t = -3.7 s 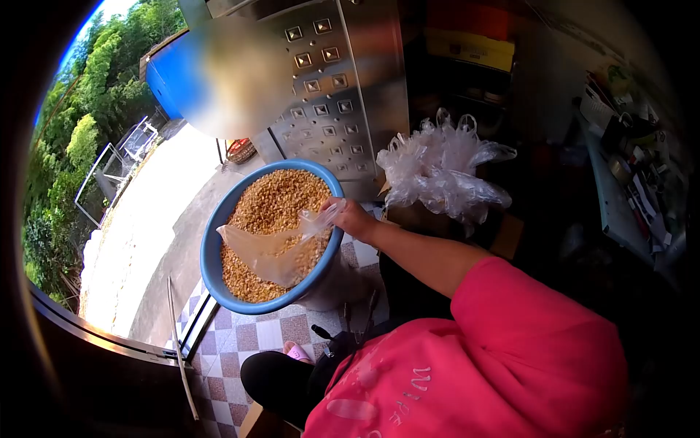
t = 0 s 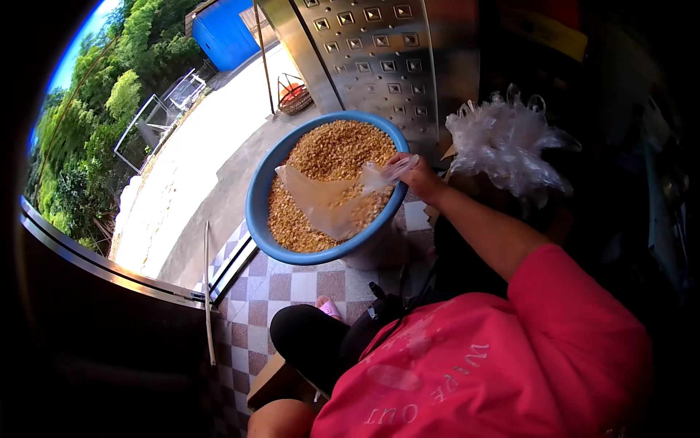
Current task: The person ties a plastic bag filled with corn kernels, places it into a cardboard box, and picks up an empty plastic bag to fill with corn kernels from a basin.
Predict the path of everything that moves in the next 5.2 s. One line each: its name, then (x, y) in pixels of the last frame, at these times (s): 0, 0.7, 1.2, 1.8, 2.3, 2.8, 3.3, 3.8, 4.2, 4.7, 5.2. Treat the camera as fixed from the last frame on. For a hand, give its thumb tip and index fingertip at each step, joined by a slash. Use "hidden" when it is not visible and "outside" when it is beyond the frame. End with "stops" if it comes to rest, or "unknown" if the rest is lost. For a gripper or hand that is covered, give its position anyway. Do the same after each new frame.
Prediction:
clear plastic bag of corn kernels: hidden (335, 204) (339, 208) (328, 199) (340, 209) (343, 208) (342, 227) (343, 223) (349, 219) stops

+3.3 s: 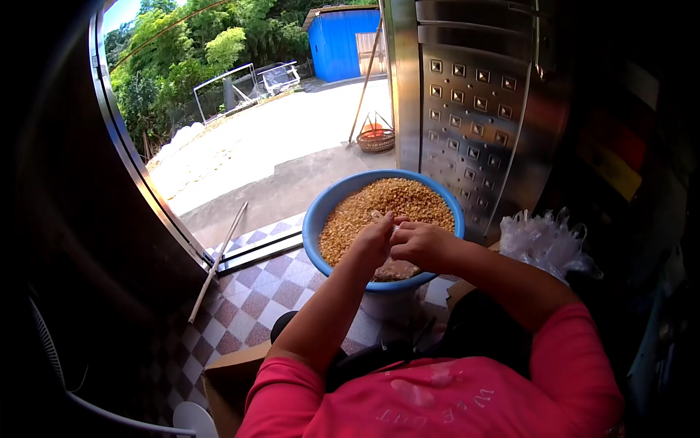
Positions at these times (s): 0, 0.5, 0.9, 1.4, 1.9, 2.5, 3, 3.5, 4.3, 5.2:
clear plastic bag of corn kernels: (395, 268) (399, 266) (404, 265) (408, 264) (409, 264) (411, 266) (411, 263) (416, 261) (396, 255) (225, 365)
left hand: (390, 213)/(406, 219) (393, 238)/(403, 226) (406, 242)/(411, 241) (407, 235)/(409, 246) (411, 240)/(412, 240) (409, 246)/(408, 253) (413, 250)/(412, 255) (408, 254)/(409, 248) (408, 224)/(408, 228) (220, 345)/(221, 343)
right hand: (403, 256)/(399, 256) (388, 248)/(386, 247) (397, 232)/(399, 229) (403, 233)/(406, 228) (405, 237)/(397, 237) (399, 237)/(396, 235) (404, 224)/(399, 224) (414, 229)/(411, 228) (428, 217)/(427, 216) (509, 235)/(507, 229)

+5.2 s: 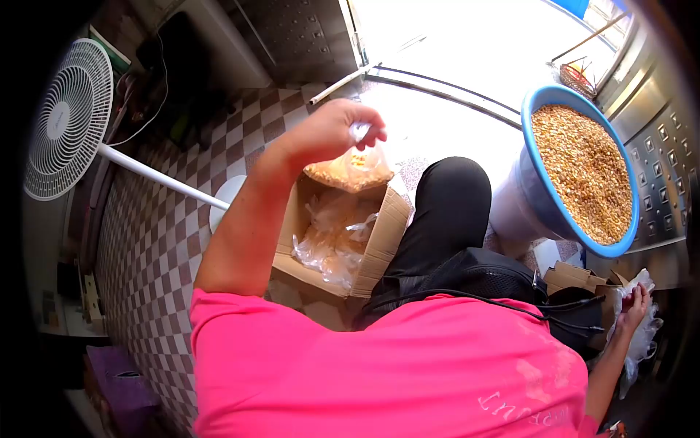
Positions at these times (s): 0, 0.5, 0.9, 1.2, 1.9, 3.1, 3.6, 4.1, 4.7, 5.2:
clear plastic bag of corn kernels: (352, 166) (362, 197) (379, 217) (376, 219) (370, 219) hidden hidden hidden hidden hidden
clear plastic bag: hidden hidden hidden hidden hidden hidden hidden (632, 349) (659, 333) (638, 187)
left hand: (380, 139)/(380, 138) (350, 190)/(359, 187) (373, 199)/(377, 196) (373, 199)/(382, 199) (351, 193)/(351, 192) (440, 187)/(438, 182) (471, 190)/(470, 186) (465, 167)/(465, 163) (469, 113)/(475, 106) (622, 169)/(622, 179)
right hand: (638, 288)/(640, 282) (637, 291)/(639, 287) (631, 286)/(633, 282) (629, 284)/(631, 280) (627, 291)/(628, 289) (610, 327)/(611, 324) (626, 374)/(633, 372) (623, 363)/(634, 358) (652, 345)/(656, 338) (637, 227)/(636, 218)

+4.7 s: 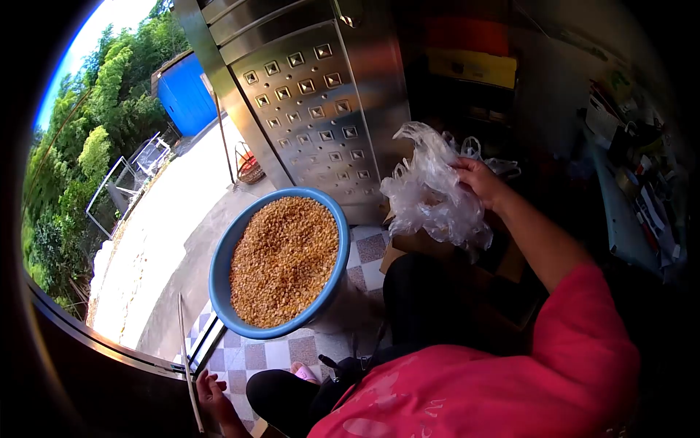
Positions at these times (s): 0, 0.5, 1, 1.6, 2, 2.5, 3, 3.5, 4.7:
clear plastic bag: (437, 162) (268, 240) (248, 262) (247, 296) (241, 281) (248, 261) (253, 281) (256, 305) (261, 299)
left hand: (210, 378)/(206, 369) (245, 272)/(260, 260) (217, 279)/(223, 276) (205, 292)/(213, 293) (203, 294)/(208, 289) (257, 295)/(249, 298) (210, 292)/(218, 285) (215, 296)/(219, 290) (229, 299)/(226, 292)
right hand: (450, 172)/(443, 166) (302, 247)/(293, 249) (272, 239)/(266, 241) (260, 291)/(253, 285) (257, 258)/(254, 256) (247, 219)/(243, 216) (267, 251)/(266, 244) (264, 298)/(264, 300) (250, 315)/(235, 304)

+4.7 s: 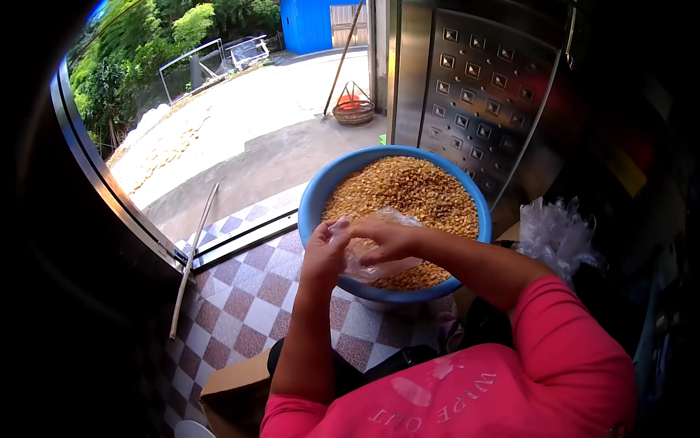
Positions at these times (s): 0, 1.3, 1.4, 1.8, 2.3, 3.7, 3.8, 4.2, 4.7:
clear plastic bag: (385, 252) (385, 240) (386, 241) (378, 249) (376, 240) (375, 258) (375, 256) (374, 245) (375, 246)
left hand: (346, 232)/(343, 221) (339, 225)/(341, 218) (343, 226)/(345, 219) (343, 224)/(345, 218) (332, 222)/(334, 216) stops
right hand: (360, 263)/(345, 240) (433, 201)/(442, 209) (422, 192)/(429, 201) (372, 223)/(377, 221) (386, 193)/(391, 194) (358, 236)/(355, 230) (359, 236)/(356, 232) (373, 208)/(371, 206) (385, 210)/(393, 211)

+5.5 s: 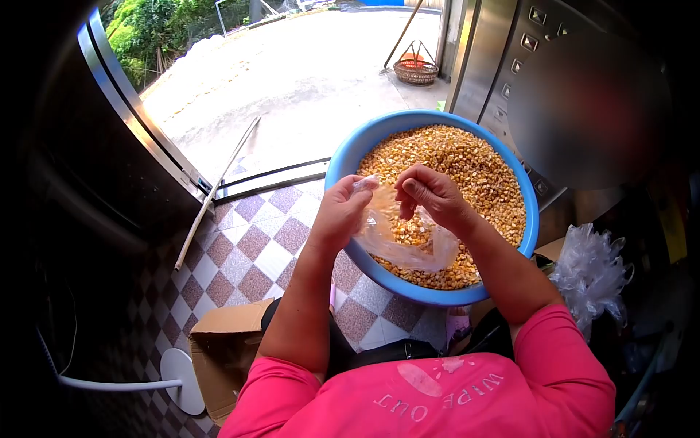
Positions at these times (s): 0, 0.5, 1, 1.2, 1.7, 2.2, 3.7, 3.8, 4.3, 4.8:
left hand: (371, 193)/(376, 188) (360, 188)/(363, 186) stops
right hand: (407, 181)/(401, 190) (411, 188)/(410, 175) (434, 182)/(430, 180) (443, 171)/(446, 169) (435, 158)/(438, 170) (424, 157)/(415, 170) (440, 150)/(431, 163) (429, 156)/(420, 170) (412, 170)/(404, 182) (419, 173)/(415, 175)

